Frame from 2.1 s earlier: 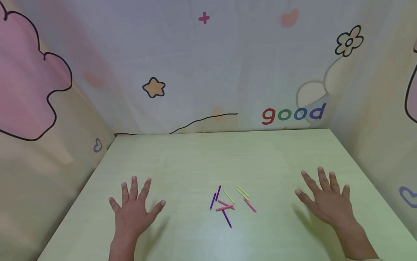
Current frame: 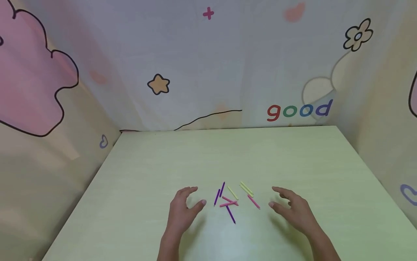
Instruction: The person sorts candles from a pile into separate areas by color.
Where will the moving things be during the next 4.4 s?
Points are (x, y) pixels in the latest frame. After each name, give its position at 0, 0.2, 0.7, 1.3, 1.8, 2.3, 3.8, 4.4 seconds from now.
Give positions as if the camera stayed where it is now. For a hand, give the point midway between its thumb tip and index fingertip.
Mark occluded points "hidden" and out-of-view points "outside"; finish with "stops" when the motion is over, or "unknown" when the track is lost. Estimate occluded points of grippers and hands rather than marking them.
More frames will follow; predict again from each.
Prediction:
pink candle: (254, 202) (254, 202) (254, 202) (254, 202) (254, 202) (254, 201) (251, 199) (250, 186)
left hand: (204, 190) (207, 190) (213, 189) (218, 194) (218, 196) stops
right hand: (269, 190) (264, 193) (258, 194) (257, 197) (255, 199) (256, 200) (256, 196) (255, 184)

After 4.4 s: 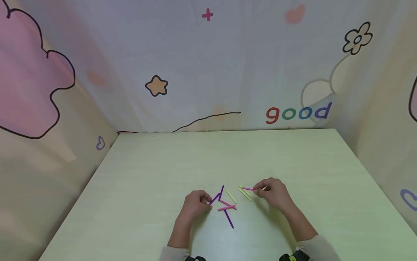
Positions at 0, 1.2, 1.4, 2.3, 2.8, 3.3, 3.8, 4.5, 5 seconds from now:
pink candle: (249, 189) (242, 159) (242, 154) (238, 156) stops
right hand: (254, 187) (246, 157) (246, 154) (242, 154) (243, 155) (241, 162) (244, 175) (249, 186) (249, 190)

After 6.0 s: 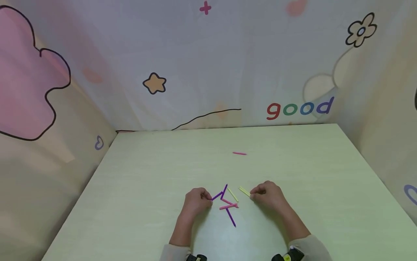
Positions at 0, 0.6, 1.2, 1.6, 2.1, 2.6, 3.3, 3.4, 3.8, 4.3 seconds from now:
purple candle: (216, 196) (217, 196) (216, 196) (216, 195) (215, 193) (203, 189) (186, 182) (184, 182) (173, 182) (164, 180)
left hand: (213, 197) (213, 196) (212, 196) (210, 195) (209, 193) (199, 189) (184, 183) (182, 183) (172, 182) (164, 181)

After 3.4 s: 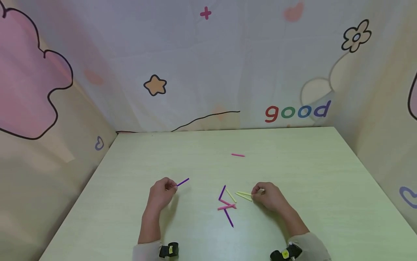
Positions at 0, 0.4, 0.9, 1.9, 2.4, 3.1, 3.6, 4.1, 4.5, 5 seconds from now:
purple candle: (182, 182) (172, 182) (163, 181) (159, 183) (160, 184) (165, 187) (168, 186) stops
left hand: (181, 183) (171, 183) (163, 181) (159, 184) (159, 185) (165, 187) (168, 186) (179, 187) (189, 191) (205, 193)

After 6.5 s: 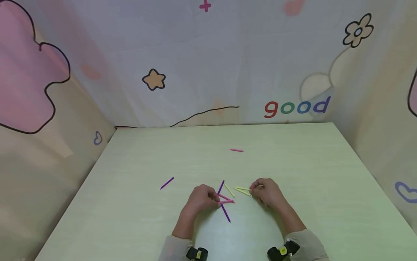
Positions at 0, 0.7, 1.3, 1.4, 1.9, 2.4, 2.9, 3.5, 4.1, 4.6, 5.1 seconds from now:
yellow candle: (243, 188) (245, 185) (254, 184) (257, 183) (269, 181) (282, 181) (287, 179) stops
right hand: (250, 186) (253, 184) (261, 183) (264, 182) (274, 180) (286, 180) (292, 179) (292, 180) (288, 178) (274, 180) (257, 180)

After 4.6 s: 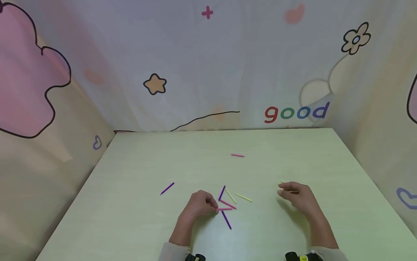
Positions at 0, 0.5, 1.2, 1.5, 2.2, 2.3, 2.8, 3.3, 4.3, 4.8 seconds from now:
pink candle: (224, 209) (224, 209) (224, 208) (224, 209) (224, 209) (223, 208) (224, 202) (222, 180) (226, 159) (228, 156)
left hand: (219, 204) (218, 205) (219, 204) (218, 204) (219, 204) (218, 203) (219, 198) (218, 178) (222, 159) (225, 156)
right hand: (276, 184) (258, 185) (249, 189) (248, 192) stops

